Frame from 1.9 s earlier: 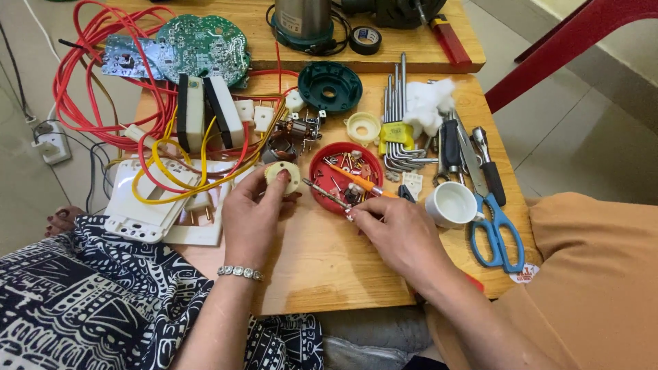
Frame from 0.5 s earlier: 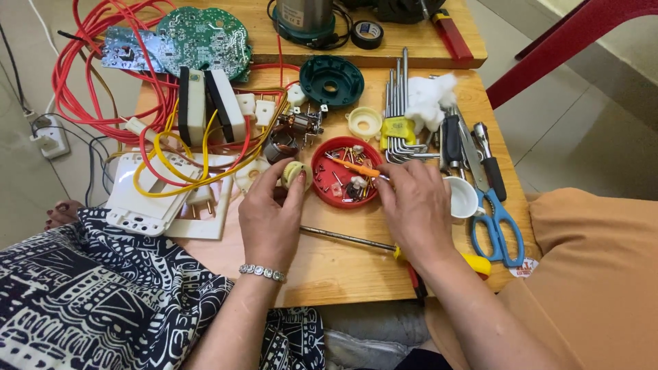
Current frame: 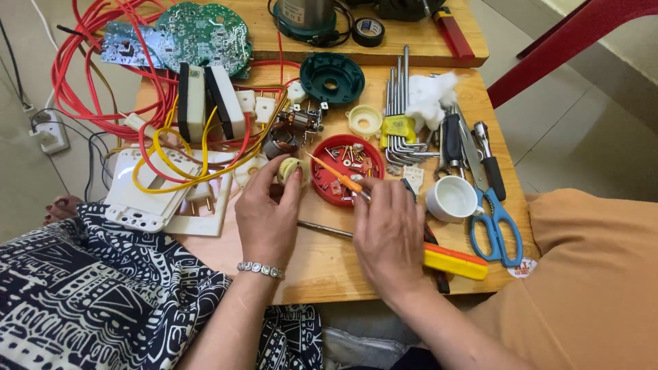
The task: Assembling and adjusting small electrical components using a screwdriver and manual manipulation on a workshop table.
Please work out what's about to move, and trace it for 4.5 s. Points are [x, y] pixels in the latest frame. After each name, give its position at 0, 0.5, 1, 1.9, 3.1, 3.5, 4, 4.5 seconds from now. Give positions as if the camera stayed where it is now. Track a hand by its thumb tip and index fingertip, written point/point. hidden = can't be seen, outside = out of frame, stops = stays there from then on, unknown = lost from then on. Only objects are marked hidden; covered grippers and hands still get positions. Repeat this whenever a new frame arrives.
cream round plastic gear assembly: [292, 171] [290, 169] [286, 169] [280, 165] [293, 171] stops
small orange screwdriver: [345, 181] [350, 160] [343, 153] [349, 172] [394, 125] [350, 187] [344, 188] [343, 190]
large yellow-handled screwdriver: [424, 255] [424, 255] [424, 255] [360, 207] [418, 175] stops
left hand: [297, 172]/[287, 156] [298, 174]/[286, 155] [293, 172]/[282, 155] [283, 167]/[271, 153] [297, 175]/[288, 156] [306, 180]/[293, 156] [300, 177]/[290, 167] [302, 180]/[294, 160]
right hand: [359, 198]/[362, 182] [364, 173]/[365, 162] [368, 183]/[342, 162] [362, 217]/[354, 195] [394, 144]/[383, 130] [366, 202]/[354, 184] [358, 196]/[347, 194] [357, 196]/[347, 194]

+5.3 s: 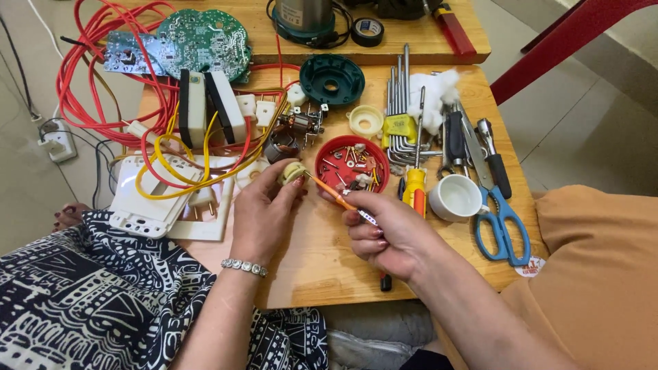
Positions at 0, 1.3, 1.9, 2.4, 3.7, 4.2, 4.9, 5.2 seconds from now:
cream round plastic gear assembly: [293, 174] [288, 171] [296, 175] [296, 178] [317, 184] [295, 172] stops
small orange screwdriver: [341, 200] [331, 188] [333, 188] [332, 190] [328, 170] [331, 180] [329, 196] [328, 192]
left hand: [299, 182]/[296, 160] [297, 173]/[293, 160] [272, 164]/[289, 168] [272, 163]/[292, 162] [310, 164]/[313, 170] [275, 158]/[285, 156] [281, 159]/[291, 154] [280, 161]/[287, 161]
right hand: [342, 195]/[348, 202] [337, 194]/[328, 176] [340, 195]/[329, 176] [338, 196]/[326, 179] [330, 180]/[323, 177] [344, 190]/[328, 176] [343, 201]/[328, 196] [338, 202]/[325, 196]

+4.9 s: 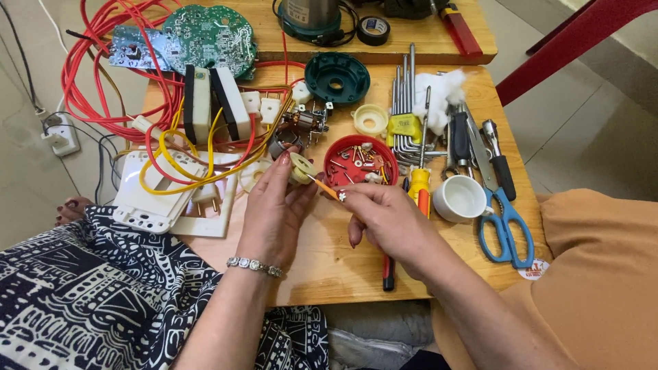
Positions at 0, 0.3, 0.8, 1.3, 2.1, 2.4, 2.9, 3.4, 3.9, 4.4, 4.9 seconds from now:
cream round plastic gear assembly: [299, 169] [301, 169] [299, 170] [305, 168] [298, 168] [290, 171] [286, 174] [282, 175] [278, 179] [273, 182] [272, 181]
small orange screwdriver: [333, 193] [333, 189] [331, 188] [335, 187] [326, 188] [323, 191] [324, 196] [322, 203] [309, 204] [304, 205] [313, 200]
left hand: [286, 155]/[295, 150] [285, 157]/[292, 158] [280, 160]/[288, 167] [288, 157]/[299, 150] [280, 157]/[286, 151] [267, 158]/[279, 155] [259, 154]/[290, 150] [248, 148]/[292, 154] [239, 161]/[284, 161] [234, 167]/[275, 163] [226, 166]/[276, 162]
right hand: [347, 198]/[332, 193] [343, 199]/[329, 192] [342, 197]/[326, 191] [350, 192]/[335, 188] [337, 200]/[322, 190] [333, 200]/[320, 195] [337, 204]/[323, 200] [337, 211]/[321, 208] [323, 218]/[309, 208] [319, 217]/[303, 208] [328, 212]/[313, 204]

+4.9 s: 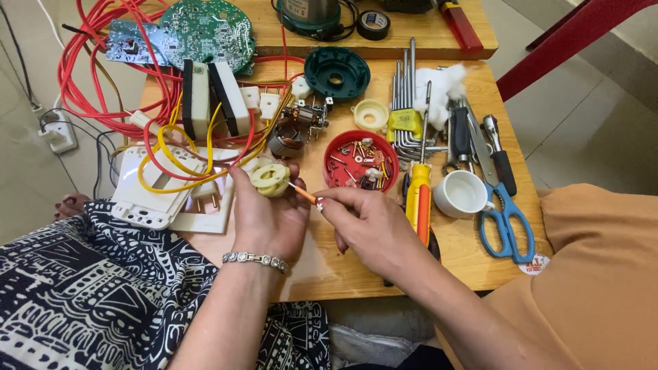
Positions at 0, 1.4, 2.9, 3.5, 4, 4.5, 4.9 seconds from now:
cream round plastic gear assembly: [270, 180] [264, 170] [281, 180] [269, 173] [262, 174] [276, 176] [285, 179]
left hand: [225, 165]/[275, 160] [235, 143]/[266, 143] [255, 139]/[297, 177] [228, 143]/[281, 161] [222, 141]/[276, 163] [238, 139]/[290, 169] [254, 145]/[300, 173]
right hand: [326, 210]/[312, 203] [316, 209]/[307, 216] [318, 218]/[310, 238] [320, 210]/[313, 228] [316, 216]/[311, 240] [315, 213]/[309, 238] [319, 210]/[316, 230]

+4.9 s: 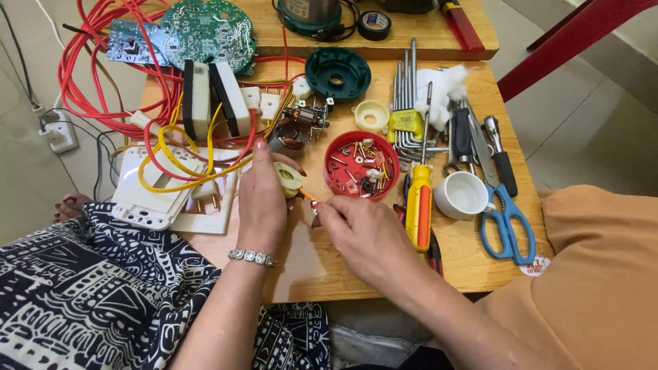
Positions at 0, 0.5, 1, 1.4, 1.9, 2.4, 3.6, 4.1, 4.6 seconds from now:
cream round plastic gear assembly: [287, 179] [284, 180] [284, 184] [286, 186] [274, 176] [300, 185] [307, 175] [298, 179] [287, 178]
small orange screwdriver: [311, 198] [312, 196] [309, 206] [311, 207] [313, 198] [350, 180] [326, 191] [324, 188] [334, 184]
left hand: [257, 145]/[302, 173] [248, 148]/[300, 173] [270, 146]/[308, 185] [276, 149]/[305, 191] [249, 143]/[295, 168] [295, 156]/[303, 164] [301, 151]/[313, 152] [275, 148]/[305, 174] [267, 156]/[300, 154]
right hand: [321, 211]/[318, 231] [323, 204]/[327, 231] [323, 214]/[319, 235] [327, 216]/[321, 237] [329, 209]/[327, 229] [348, 198]/[336, 183] [319, 208]/[321, 172] [319, 209]/[317, 174] [331, 201]/[327, 177]

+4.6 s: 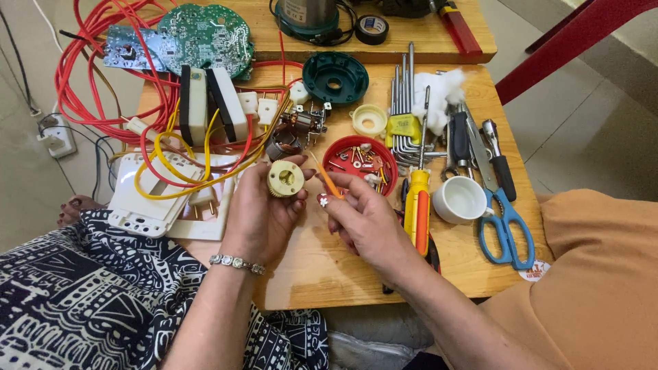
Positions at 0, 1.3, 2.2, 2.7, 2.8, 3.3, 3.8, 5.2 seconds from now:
small orange screwdriver: [331, 185] [316, 189] [311, 196] [320, 213] [317, 213] [319, 213] [316, 210] [307, 202]
left hand: [264, 157]/[297, 155] [267, 156]/[292, 159] [273, 154]/[300, 163] [271, 164]/[297, 171] [267, 162]/[293, 167] [274, 164]/[297, 172] [270, 157]/[296, 170] [277, 169]/[301, 186]
right hand: [328, 203]/[324, 178] [328, 205]/[315, 184] [330, 208]/[315, 192] [327, 207]/[308, 201] [324, 207]/[311, 204] [326, 206]/[318, 206] [325, 206]/[321, 209] [319, 205]/[306, 197]

